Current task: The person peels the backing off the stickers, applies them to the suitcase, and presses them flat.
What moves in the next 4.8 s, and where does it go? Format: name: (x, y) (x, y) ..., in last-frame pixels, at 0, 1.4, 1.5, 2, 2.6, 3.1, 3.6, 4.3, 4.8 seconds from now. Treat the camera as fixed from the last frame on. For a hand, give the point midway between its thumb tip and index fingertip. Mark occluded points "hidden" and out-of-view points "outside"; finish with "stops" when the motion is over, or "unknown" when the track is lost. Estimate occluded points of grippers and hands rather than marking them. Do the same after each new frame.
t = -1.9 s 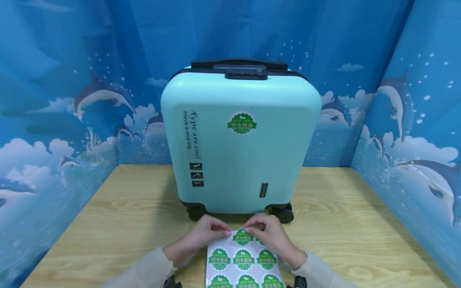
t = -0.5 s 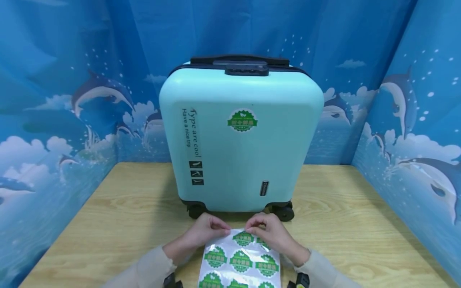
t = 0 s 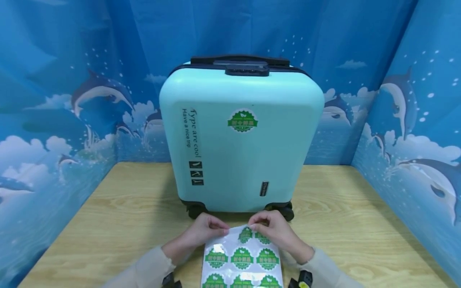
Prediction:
round green sticker: (246, 234) (247, 231) (248, 231) (247, 223) (244, 216) (244, 211) (241, 202) (240, 184) (242, 174)
left hand: (228, 232) (229, 228) (230, 227) (233, 221) (235, 215) (233, 211) (231, 204) (228, 187) (230, 177)
right hand: (248, 225) (250, 224) (250, 224) (249, 215) (246, 208) (245, 203) (248, 192) (254, 184) (255, 176)

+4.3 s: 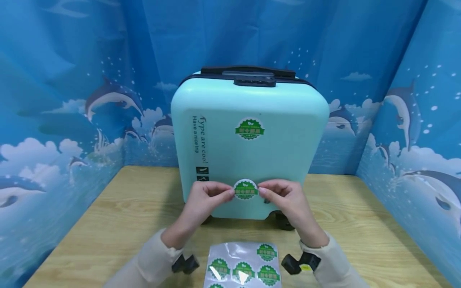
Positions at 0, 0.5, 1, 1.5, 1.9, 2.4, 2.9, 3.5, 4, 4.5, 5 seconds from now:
round green sticker: (246, 190) (247, 179) (248, 170) (248, 163) (248, 157) (248, 154) stops
left hand: (234, 192) (236, 182) (236, 173) (236, 163) (237, 159) (237, 155) (237, 155) (236, 153) (235, 153) (230, 152) (238, 151)
right hand: (259, 190) (260, 182) (260, 173) (261, 165) (260, 161) (259, 157) stops

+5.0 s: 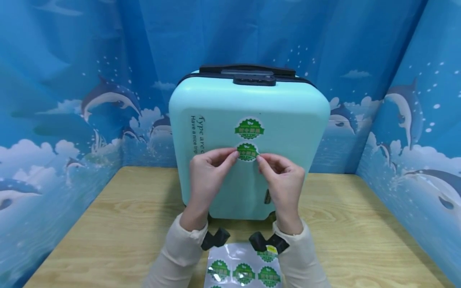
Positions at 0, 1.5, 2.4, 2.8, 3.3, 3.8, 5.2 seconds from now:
left hand: (238, 151) (254, 149) (259, 157) (258, 170) (254, 187) (259, 206) (261, 244)
right hand: (258, 156) (260, 154) (269, 185) (273, 203) (276, 217) (276, 228) (276, 247)

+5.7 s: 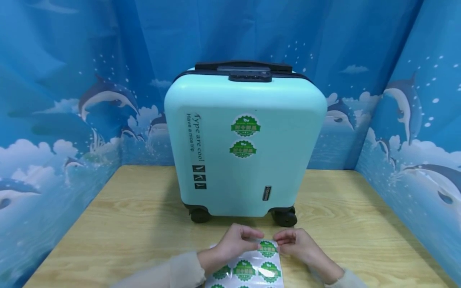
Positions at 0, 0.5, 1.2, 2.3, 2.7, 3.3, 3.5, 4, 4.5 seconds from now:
left hand: (262, 244) (262, 244) (262, 242) (265, 244) (265, 244) (262, 240) (262, 240) (259, 231) (260, 231)
right hand: (275, 245) (275, 243) (274, 239) (274, 237) (272, 238) (273, 237) stops

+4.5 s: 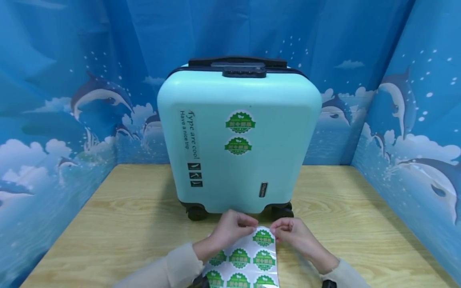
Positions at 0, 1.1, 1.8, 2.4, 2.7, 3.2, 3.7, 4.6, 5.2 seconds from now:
round green sticker: (263, 238) (264, 236) (263, 236) (264, 238) (264, 238) (264, 237) (263, 235) (255, 224) (246, 212)
left hand: (257, 227) (261, 232) (261, 232) (262, 231) (261, 230) (259, 228) (257, 228) (250, 218) (241, 206)

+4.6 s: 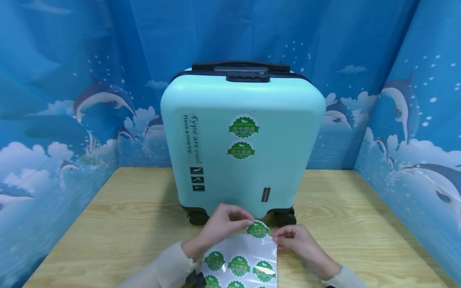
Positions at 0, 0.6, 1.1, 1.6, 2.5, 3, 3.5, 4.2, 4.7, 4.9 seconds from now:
round green sticker: (258, 229) (248, 216) (244, 206) (244, 194) (242, 187) (245, 179) (243, 177) (239, 173) stops
left hand: (252, 222) (244, 211) (239, 201) (240, 190) (235, 179) (233, 181) (232, 179) (230, 175) stops
right hand: (273, 239) (269, 239) (263, 218) (259, 196) (254, 189) (257, 182) (253, 180) (248, 177) stops

